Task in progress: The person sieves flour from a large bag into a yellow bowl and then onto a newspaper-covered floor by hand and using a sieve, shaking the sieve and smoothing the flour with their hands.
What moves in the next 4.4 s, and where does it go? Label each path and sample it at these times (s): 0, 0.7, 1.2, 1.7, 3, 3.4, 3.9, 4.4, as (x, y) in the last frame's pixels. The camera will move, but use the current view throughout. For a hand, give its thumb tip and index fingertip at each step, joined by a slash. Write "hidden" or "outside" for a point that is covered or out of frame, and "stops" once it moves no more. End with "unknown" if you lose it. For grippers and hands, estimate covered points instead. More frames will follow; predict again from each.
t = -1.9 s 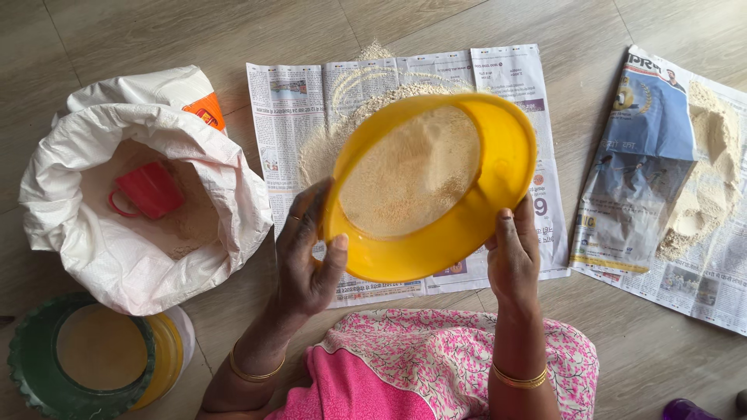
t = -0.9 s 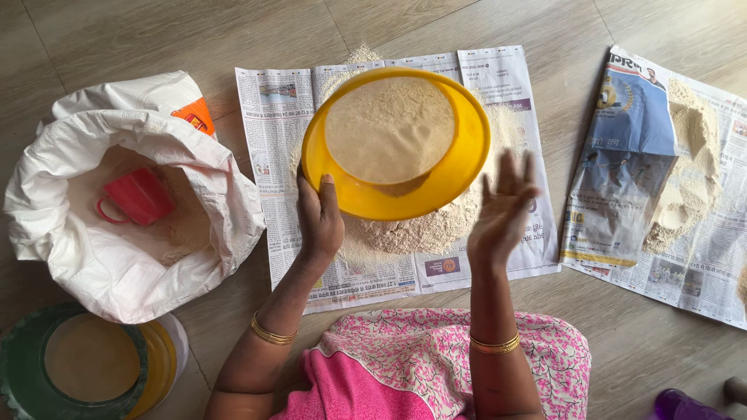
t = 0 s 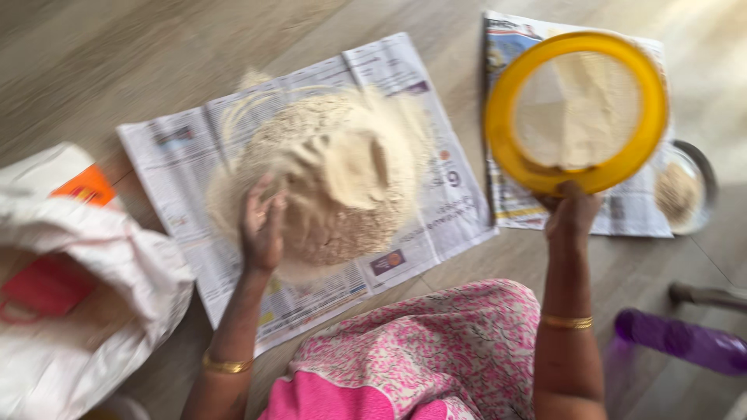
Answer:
yellow round sieve: (577, 113) outside (628, 94) (393, 149) (390, 155) (386, 148) (337, 162) (325, 173)
left hand: (278, 199)/(269, 177) (274, 192)/(264, 175) (256, 187)/(246, 174) (247, 199)/(233, 190) (287, 169)/(276, 149) (256, 188)/(237, 169) (262, 179)/(273, 154) (249, 167)/(282, 152)
right hand: (564, 186)/(581, 164) outside (622, 152)/(667, 148) (411, 205)/(439, 178) (404, 206)/(395, 205) (393, 201)/(386, 201) (378, 206)/(377, 202) (406, 178)/(380, 154)

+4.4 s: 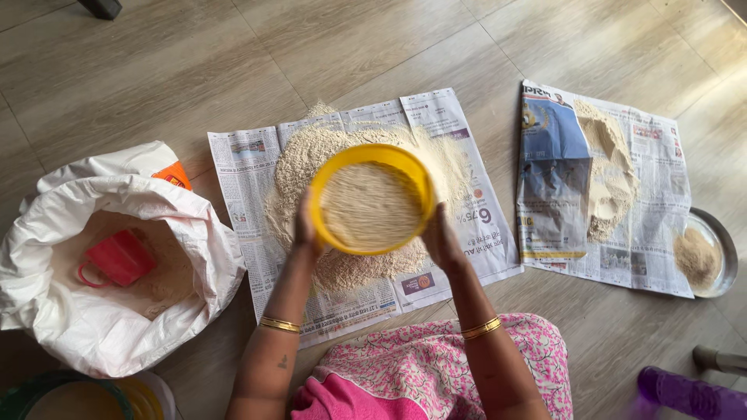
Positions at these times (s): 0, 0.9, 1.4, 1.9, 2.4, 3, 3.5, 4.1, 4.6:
yellow round sieve: (371, 199) (378, 188) (391, 176) (352, 183) (399, 185) (354, 182) (373, 183) (374, 184) (361, 189)
left hand: (311, 186)/(335, 179) (333, 202)/(336, 182) (326, 190)/(336, 171) (284, 185)/(320, 168) (320, 206)/(335, 185) (291, 194)/(318, 178) (306, 203)/(327, 181) (294, 198)/(323, 178) (288, 194)/(316, 179)
right hand: (443, 209)/(418, 190) (460, 193)/(423, 177) (461, 194)/(434, 175) (443, 222)/(412, 192) (470, 197)/(438, 181) (437, 222)/(413, 193) (456, 208)/(423, 186) (467, 209)/(433, 186) (446, 221)/(415, 195)

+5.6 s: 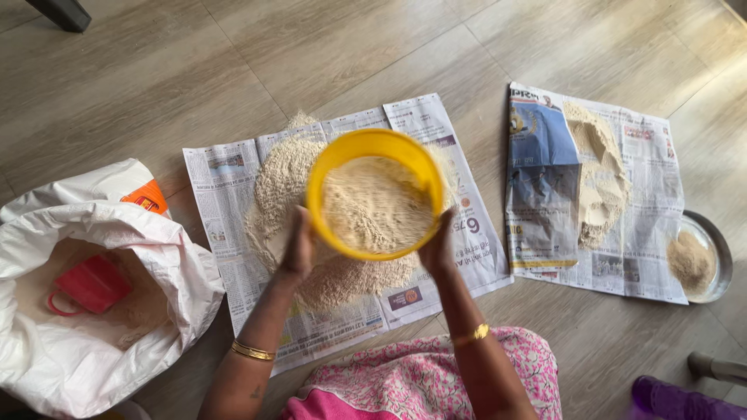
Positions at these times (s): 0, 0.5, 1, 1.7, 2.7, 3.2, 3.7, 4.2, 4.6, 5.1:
yellow round sieve: (375, 195) (347, 196) (387, 195) (341, 195) (361, 207) (369, 198) (389, 189) (394, 186) (366, 202) (397, 191)
left hand: (299, 209)/(320, 186) (283, 199)/(313, 187) (319, 222)/(317, 194) (297, 215)/(291, 200) (291, 212)/(286, 195) (290, 216)/(276, 199) (289, 218)/(273, 200) (286, 215)/(272, 197) (291, 214)/(281, 193) (292, 217)/(286, 196)
right hand: (455, 213)/(420, 199) (437, 236)/(405, 209) (459, 209)/(425, 190) (458, 188)/(447, 169) (404, 231)/(417, 202) (406, 236)/(423, 204) (414, 234)/(435, 208) (416, 233)/(438, 208) (405, 239)/(416, 206) (420, 235)/(439, 211)

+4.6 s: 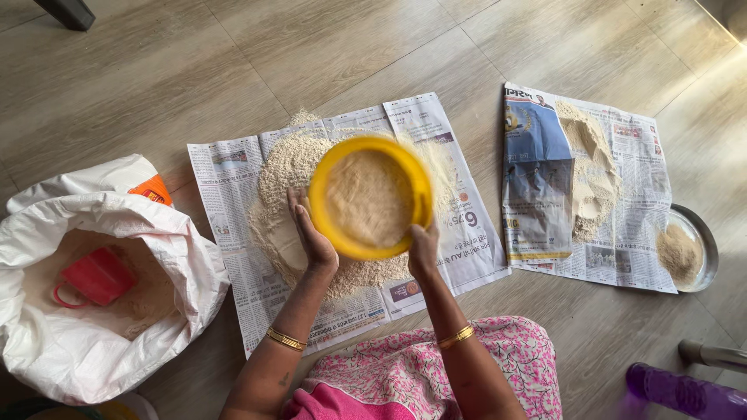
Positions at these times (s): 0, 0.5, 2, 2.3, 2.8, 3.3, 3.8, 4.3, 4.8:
yellow round sieve: (370, 197) (400, 187) (369, 201) (373, 197) (382, 193) (389, 191) (369, 199) (401, 185) (360, 202)
left hand: (297, 208)/(286, 188) (298, 211)/(291, 191) (313, 217)/(301, 189) (301, 217)/(290, 191) (308, 214)/(300, 188) (294, 218)/(285, 195) (302, 216)/(296, 189) (297, 215)/(280, 191) (310, 216)/(303, 189)
right hand: (408, 234)/(418, 202) (422, 230)/(441, 206) (409, 236)/(422, 204) (410, 231)/(421, 202) (418, 228)/(428, 203) (419, 232)/(429, 206) (410, 234)/(419, 206) (415, 238)/(430, 217) (399, 236)/(405, 207)

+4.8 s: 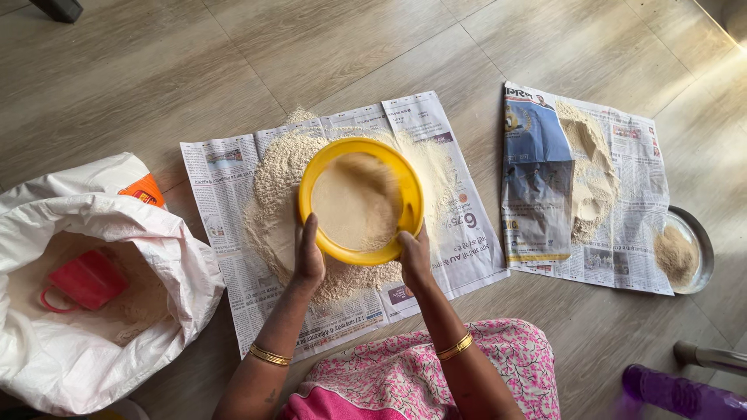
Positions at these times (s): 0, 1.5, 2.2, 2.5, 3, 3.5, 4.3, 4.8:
yellow round sieve: (361, 201) (397, 184) (408, 180) (409, 182) (369, 198) (409, 180) (379, 200) (422, 186)
left hand: (310, 214)/(303, 187) (302, 214)/(287, 190) (306, 216)/(294, 187) (301, 215)/(292, 188) (303, 215)/(300, 184) (302, 208)/(298, 183) (313, 209)/(309, 186) (320, 212)/(310, 187)
right hand: (399, 236)/(405, 206) (418, 230)/(430, 210) (419, 232)/(433, 214) (424, 229)/(436, 213) (405, 234)/(413, 204) (425, 231)/(443, 210) (414, 236)/(421, 211) (430, 237)/(446, 219)

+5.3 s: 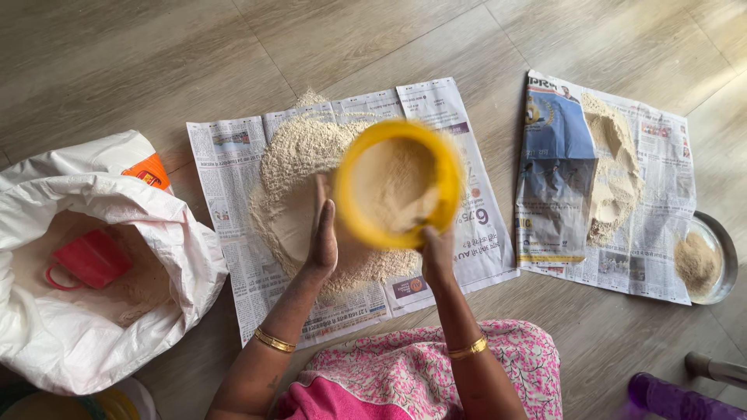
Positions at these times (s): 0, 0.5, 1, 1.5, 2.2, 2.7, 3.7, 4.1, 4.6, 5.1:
yellow round sieve: (397, 184) (382, 186) (381, 205) (413, 178) (383, 189) (425, 178) (424, 175) (446, 170) (379, 196) (381, 199)
left hand: (327, 202)/(313, 176) (338, 204)/(326, 170) (328, 198)/(328, 172) (314, 192)/(300, 165) (322, 195)/(315, 167) (321, 196)/(307, 169) (320, 197)/(305, 168) (319, 198)/(299, 171) (318, 200)/(308, 175) (328, 204)/(322, 175)
right hand: (423, 227)/(427, 209) (419, 221)/(419, 209) (465, 199)/(459, 180) (434, 226)/(453, 198) (414, 230)/(427, 201) (436, 228)/(450, 213) (439, 225)/(454, 206) (443, 225)/(458, 210) (416, 233)/(420, 212) (421, 233)/(425, 212)

